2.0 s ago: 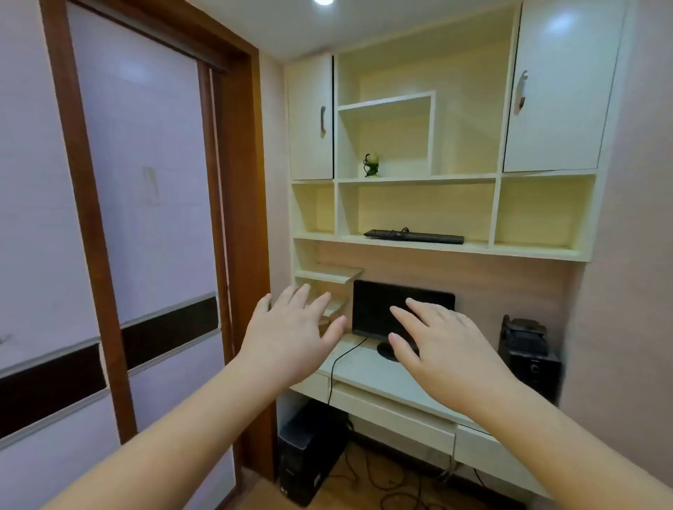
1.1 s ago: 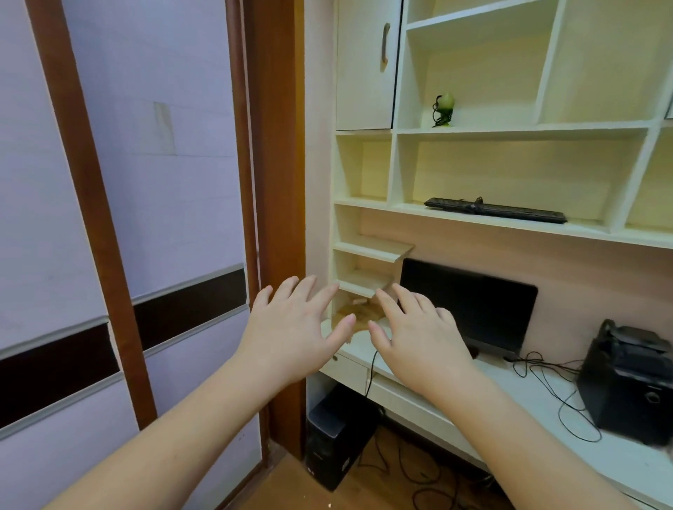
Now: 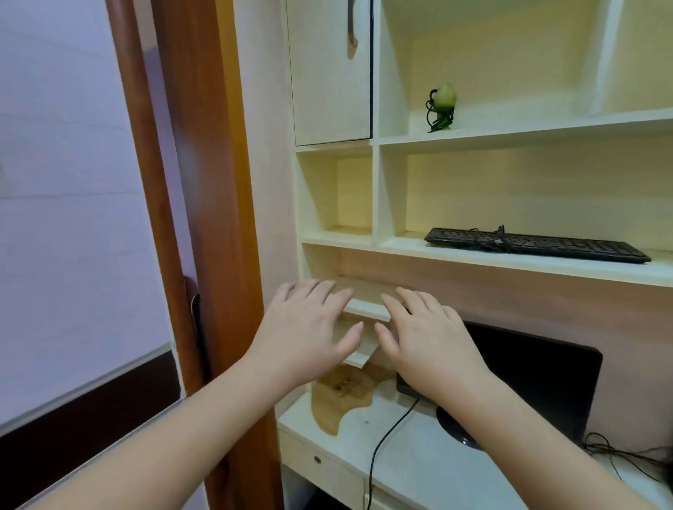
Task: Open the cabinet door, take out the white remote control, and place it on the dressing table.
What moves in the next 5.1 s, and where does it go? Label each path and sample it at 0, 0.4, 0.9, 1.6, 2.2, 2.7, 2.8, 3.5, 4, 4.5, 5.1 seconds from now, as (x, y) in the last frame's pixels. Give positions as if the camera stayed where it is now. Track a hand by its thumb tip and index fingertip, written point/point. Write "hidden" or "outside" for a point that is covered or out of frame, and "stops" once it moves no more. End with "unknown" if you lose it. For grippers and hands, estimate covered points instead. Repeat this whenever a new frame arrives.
cream cabinet door with handle: (331, 69) (331, 69) (331, 69) (331, 69) (329, 41) (318, 43) (316, 42) (266, 43) (256, 42) stops
left hand: (362, 321)/(351, 287) (333, 265)/(330, 241) (310, 208)/(314, 193) (356, 124)/(357, 107) (372, 112)/(347, 75) (355, 109)/(335, 65) (351, 108)/(331, 64) (260, 105)/(245, 66) (239, 126)/(246, 106) (265, 148)/(265, 129) (311, 148)/(314, 139)
right hand: (376, 324)/(383, 305) (343, 276)/(349, 251) (324, 215)/(334, 197) (366, 143)/(371, 122) (379, 136)/(379, 111) (354, 140)/(334, 124) (350, 142)/(330, 122) (280, 154)/(263, 120) (260, 157)/(249, 122) (304, 156)/(291, 129) (345, 141)/(332, 125)

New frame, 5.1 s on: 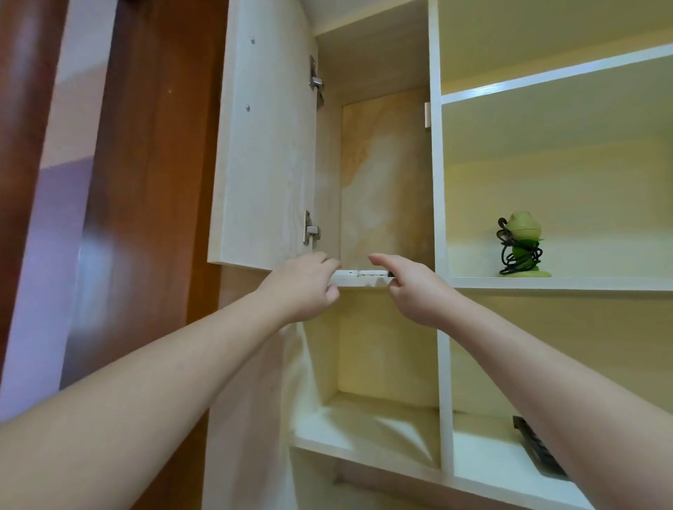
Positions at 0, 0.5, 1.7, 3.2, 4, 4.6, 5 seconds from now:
white remote control: (345, 273) (353, 273) (341, 248) (372, 292) outside hidden hidden
left hand: (334, 283)/(335, 269) (345, 262)/(346, 267) (336, 245)/(327, 243) (331, 298)/(336, 287) outside unknown
right hand: (398, 278)/(370, 250) (383, 252)/(359, 230) (391, 252)/(366, 233) (433, 297)/(419, 297) outside unknown

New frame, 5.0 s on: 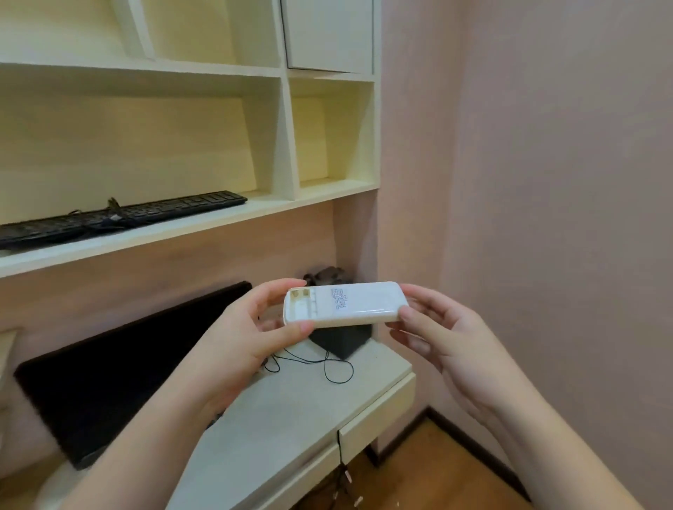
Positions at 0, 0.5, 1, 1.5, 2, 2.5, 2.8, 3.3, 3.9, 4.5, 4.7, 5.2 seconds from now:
white remote control: (346, 304) (470, 385) outside hidden hidden hidden hidden hidden hidden hidden hidden hidden
left hand: (313, 328)/(309, 285) (426, 395)/(430, 338) outside unknown
right hand: (402, 309)/(394, 288) (543, 431)/(540, 393) outside unknown

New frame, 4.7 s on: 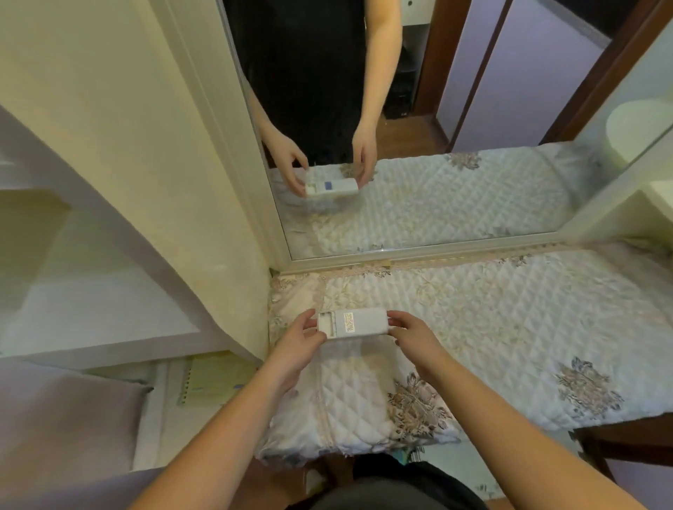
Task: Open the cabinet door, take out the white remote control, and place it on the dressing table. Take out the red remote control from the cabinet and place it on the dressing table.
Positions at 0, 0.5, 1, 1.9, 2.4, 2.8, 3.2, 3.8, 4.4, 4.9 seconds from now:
white remote control: (352, 323) (351, 304) (351, 306) (351, 306) (351, 306) (351, 306) (351, 306) hidden hidden hidden
left hand: (326, 334)/(314, 311) (327, 309)/(328, 300) (325, 312)/(319, 303) (321, 345)/(323, 322) (346, 418)/(351, 374) outside/(479, 480) outside unknown
right hand: (392, 329)/(383, 315) (387, 306)/(377, 298) (391, 309)/(386, 299) (376, 346)/(374, 335) (395, 440)/(404, 402) outside outside unknown

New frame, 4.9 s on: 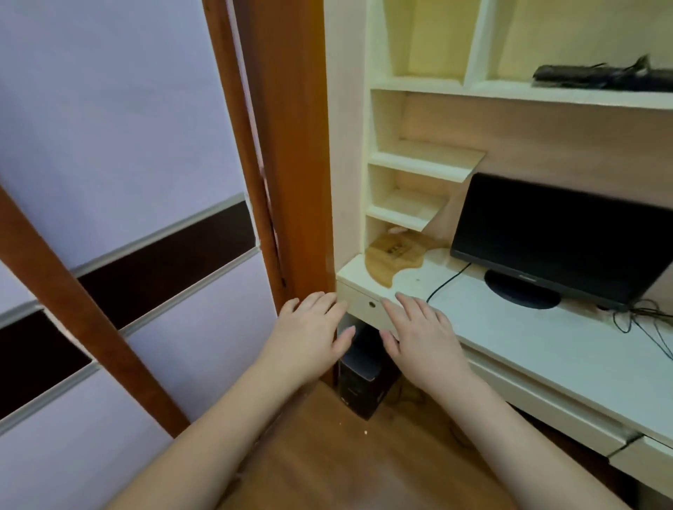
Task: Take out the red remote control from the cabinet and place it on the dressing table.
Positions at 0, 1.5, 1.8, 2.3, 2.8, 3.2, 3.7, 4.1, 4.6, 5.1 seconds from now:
left hand: (356, 322)/(352, 293) outside outside outside outside outside outside outside outside outside
right hand: (380, 328)/(385, 297) outside outside outside outside outside outside outside outside outside

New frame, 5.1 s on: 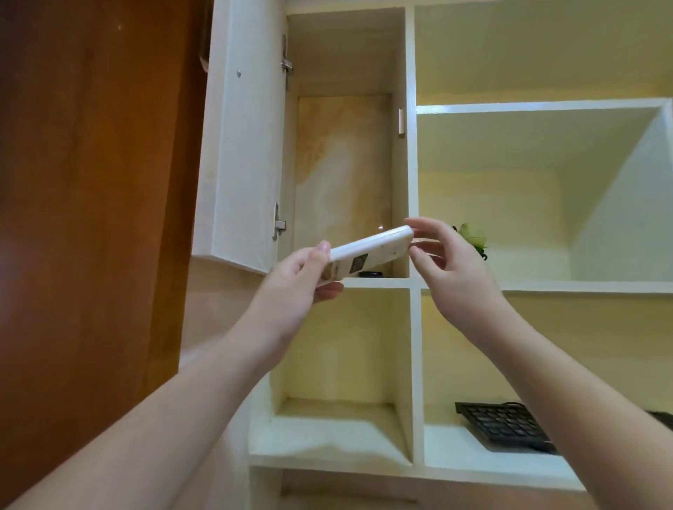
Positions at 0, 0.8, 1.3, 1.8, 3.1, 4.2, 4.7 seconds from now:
red and white remote control: (363, 254) outside hidden hidden hidden hidden hidden
left hand: (325, 245)/(344, 261) outside unknown
right hand: (416, 245)/(404, 219) outside unknown

